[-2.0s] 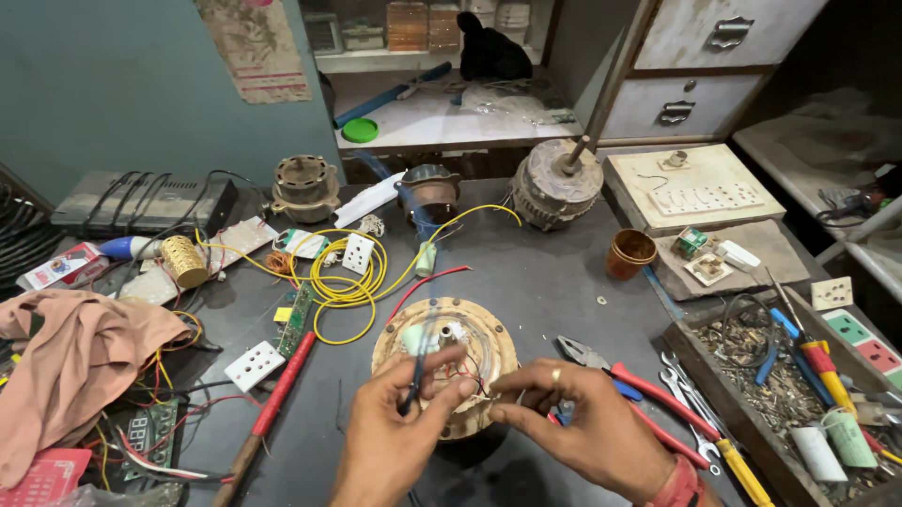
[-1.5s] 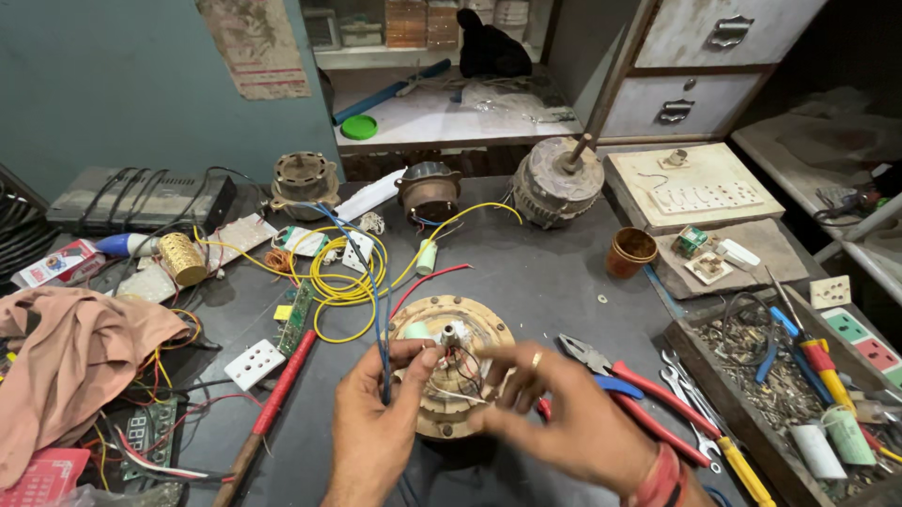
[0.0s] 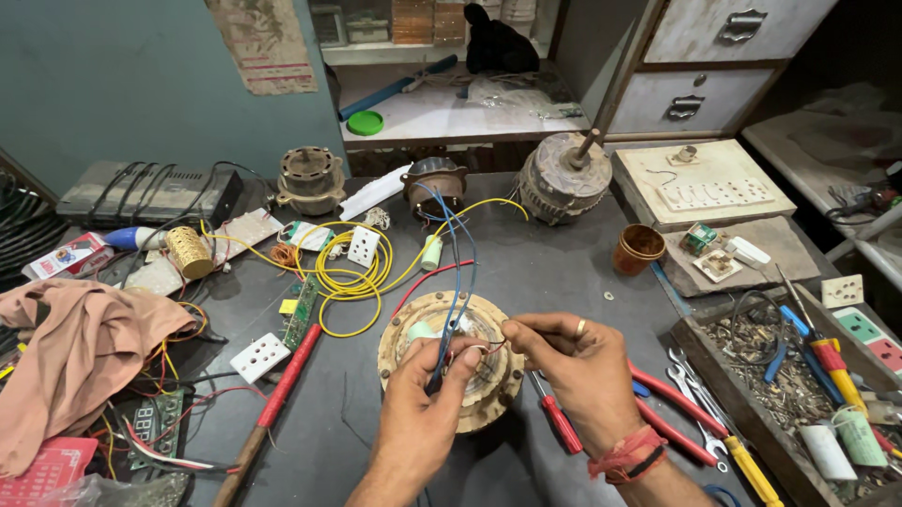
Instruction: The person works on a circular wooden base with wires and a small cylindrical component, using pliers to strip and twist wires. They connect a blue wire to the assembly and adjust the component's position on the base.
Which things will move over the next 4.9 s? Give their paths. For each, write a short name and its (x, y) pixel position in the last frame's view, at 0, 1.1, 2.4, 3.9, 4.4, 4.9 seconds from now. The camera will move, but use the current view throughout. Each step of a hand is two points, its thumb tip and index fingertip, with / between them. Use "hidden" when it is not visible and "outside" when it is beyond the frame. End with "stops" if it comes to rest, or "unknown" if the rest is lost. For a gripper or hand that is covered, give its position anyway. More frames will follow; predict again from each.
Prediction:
blue twin electrical wire: (443, 352) (387, 315) (410, 319) (396, 325) (402, 323) (424, 339)
round tan fan motor with green capacitor: (451, 361) (451, 361) (451, 361) (451, 361) (453, 355) (438, 319)
left hand: (474, 357)/(481, 348) (388, 327)/(428, 319) (417, 348)/(452, 344) (400, 341)/(437, 336) (407, 342)/(445, 338) (428, 357)/(468, 357)
right hand: (518, 332)/(510, 322) outside (836, 306)/(841, 294) unknown

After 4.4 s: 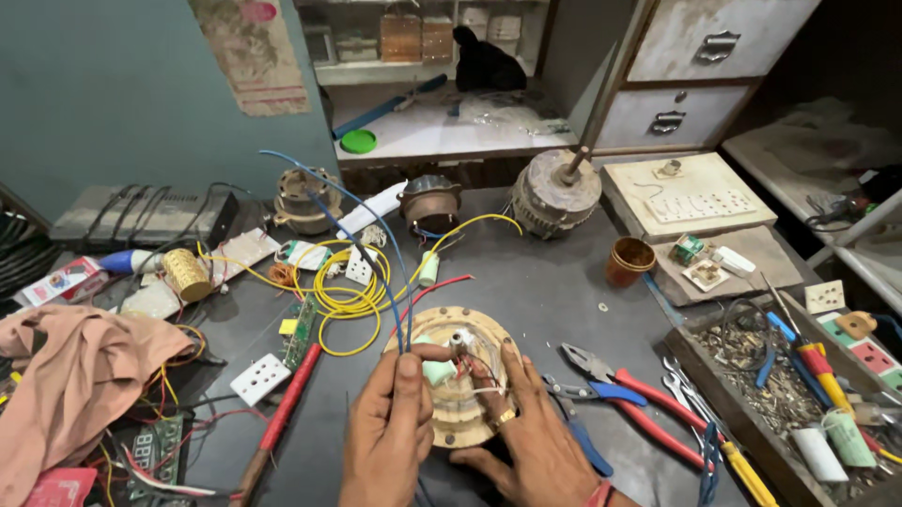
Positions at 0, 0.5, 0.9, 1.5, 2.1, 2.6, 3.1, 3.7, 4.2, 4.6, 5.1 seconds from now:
blue twin electrical wire: (403, 345) (425, 360) (506, 398) (505, 412) (573, 468) (566, 471) (563, 477) (564, 477) (571, 489) (571, 495) (571, 496)
round tan fan motor with green capacitor: (454, 375) (438, 338) stops
left hand: (410, 364)/(446, 358) (430, 378)/(469, 377) (502, 421)/(528, 428) (471, 394)/(465, 367) (402, 374)/(410, 365) (391, 379)/(387, 371) (410, 382)/(403, 365) (401, 371)/(397, 361) stops
right hand: (458, 462)/(471, 361) (443, 405)/(460, 342) (546, 339)/(507, 343) (506, 385)/(494, 381) (601, 340)/(612, 297) (626, 328)/(616, 310) (625, 331)/(617, 324) (621, 333)/(612, 327) (572, 355)/(565, 356) (557, 360)/(551, 361) (546, 360)/(540, 363)

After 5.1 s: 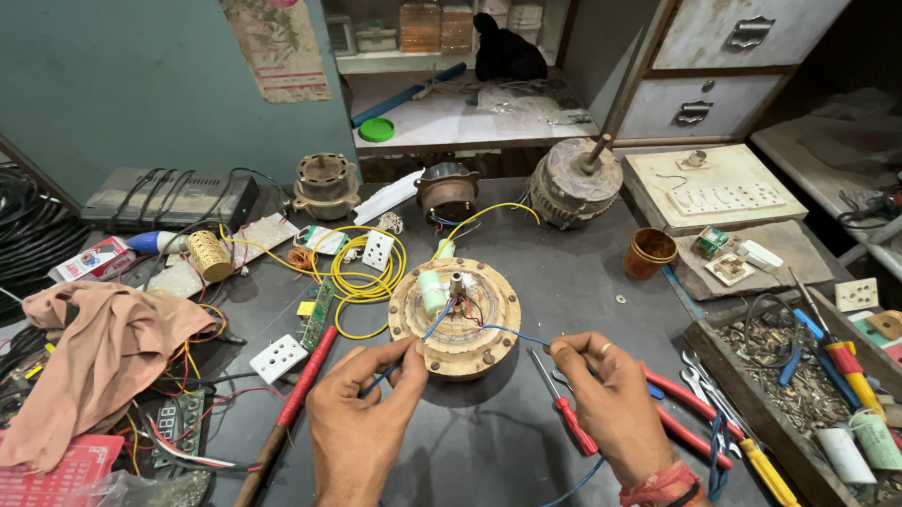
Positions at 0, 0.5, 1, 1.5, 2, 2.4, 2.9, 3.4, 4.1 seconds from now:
blue twin electrical wire: (581, 482) (580, 481) (581, 473) (580, 472) (578, 472) (578, 472) (573, 461) (499, 418) (235, 341)
left hand: (417, 354)/(411, 343) (416, 355)/(411, 342) (417, 355)/(411, 340) (414, 352)/(406, 338) (410, 349)/(402, 338) (405, 350)/(395, 339) (392, 346)/(385, 342) (379, 377)/(376, 370) (224, 348)/(217, 355)
right hand: (558, 348)/(551, 352) (569, 348)/(561, 350) (629, 325)/(626, 328) (632, 321)/(627, 326) (625, 321)/(620, 325) (624, 322)/(619, 326) (625, 323)/(622, 329) (546, 349)/(543, 346) (787, 297)/(784, 292)

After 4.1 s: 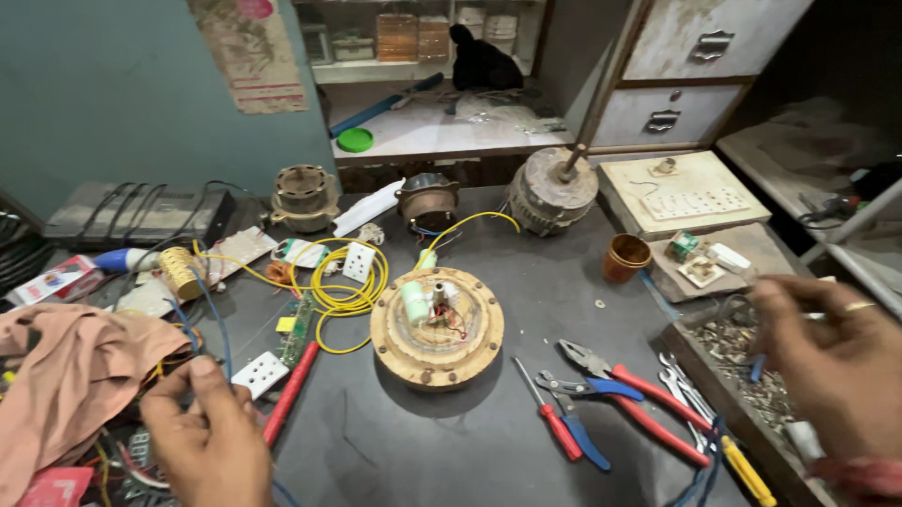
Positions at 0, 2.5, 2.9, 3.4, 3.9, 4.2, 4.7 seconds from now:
blue twin electrical wire: (218, 359) (143, 352) (120, 353) (164, 388) stops
orange electrical plug: hidden (698, 307) (404, 438) (430, 433) stops
left hand: (207, 367)/(200, 374) (141, 341)/(142, 343) (134, 329)/(113, 313) (382, 356)/(381, 337) (434, 356)/(445, 330) (435, 346)/(439, 331) (430, 341)/(430, 327)
right hand: (762, 301)/(760, 295) (713, 369)/(716, 331) (414, 464)/(422, 437) (467, 444)/(465, 426) (497, 360)/(486, 336) (490, 361)/(478, 337) (467, 363)/(460, 338)

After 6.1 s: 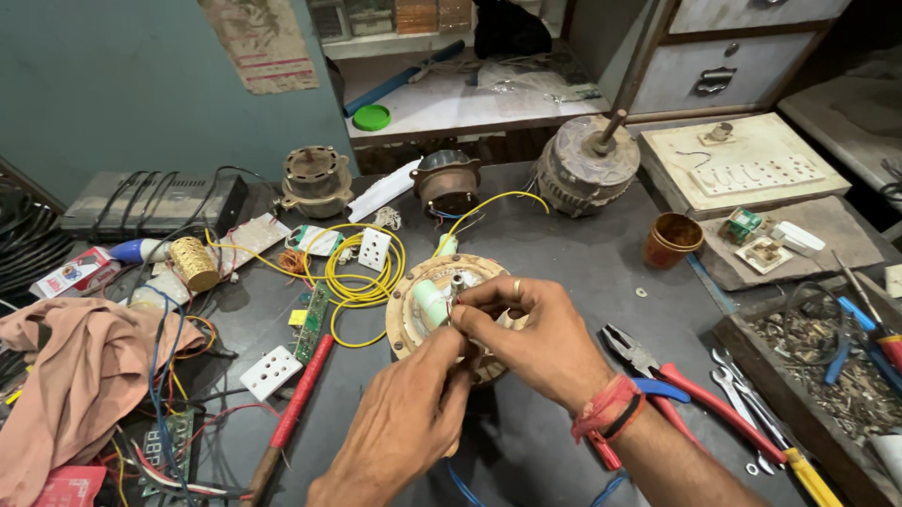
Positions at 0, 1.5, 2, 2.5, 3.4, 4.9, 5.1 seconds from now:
left hand: (460, 375)/(451, 359) (441, 322)/(432, 312) (448, 330)/(441, 317) (455, 346)/(461, 324) (426, 317)/(423, 304) (434, 315)/(429, 304) (434, 319)/(431, 307)
right hand: (461, 314)/(457, 306) (500, 331)/(488, 312) (475, 331)/(470, 337) (480, 331)/(475, 346) (479, 309)/(467, 286) (476, 320)/(476, 293) (472, 343)/(477, 315)

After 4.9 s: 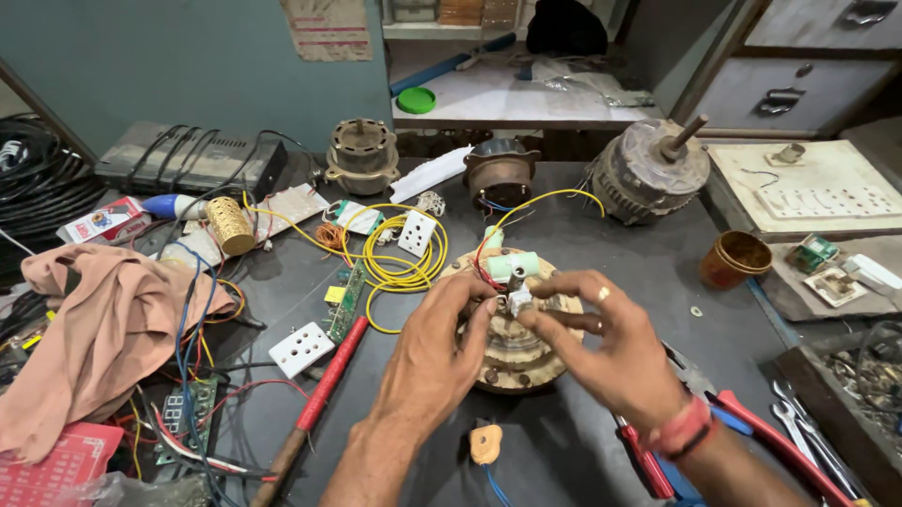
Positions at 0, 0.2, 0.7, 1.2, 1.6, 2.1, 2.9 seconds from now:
right hand: (535, 320)/(536, 291) (529, 344)/(537, 315) (521, 326)/(527, 310) (540, 306)/(536, 292) (536, 307)/(530, 262) (543, 300)/(533, 272) (548, 288)/(535, 266)

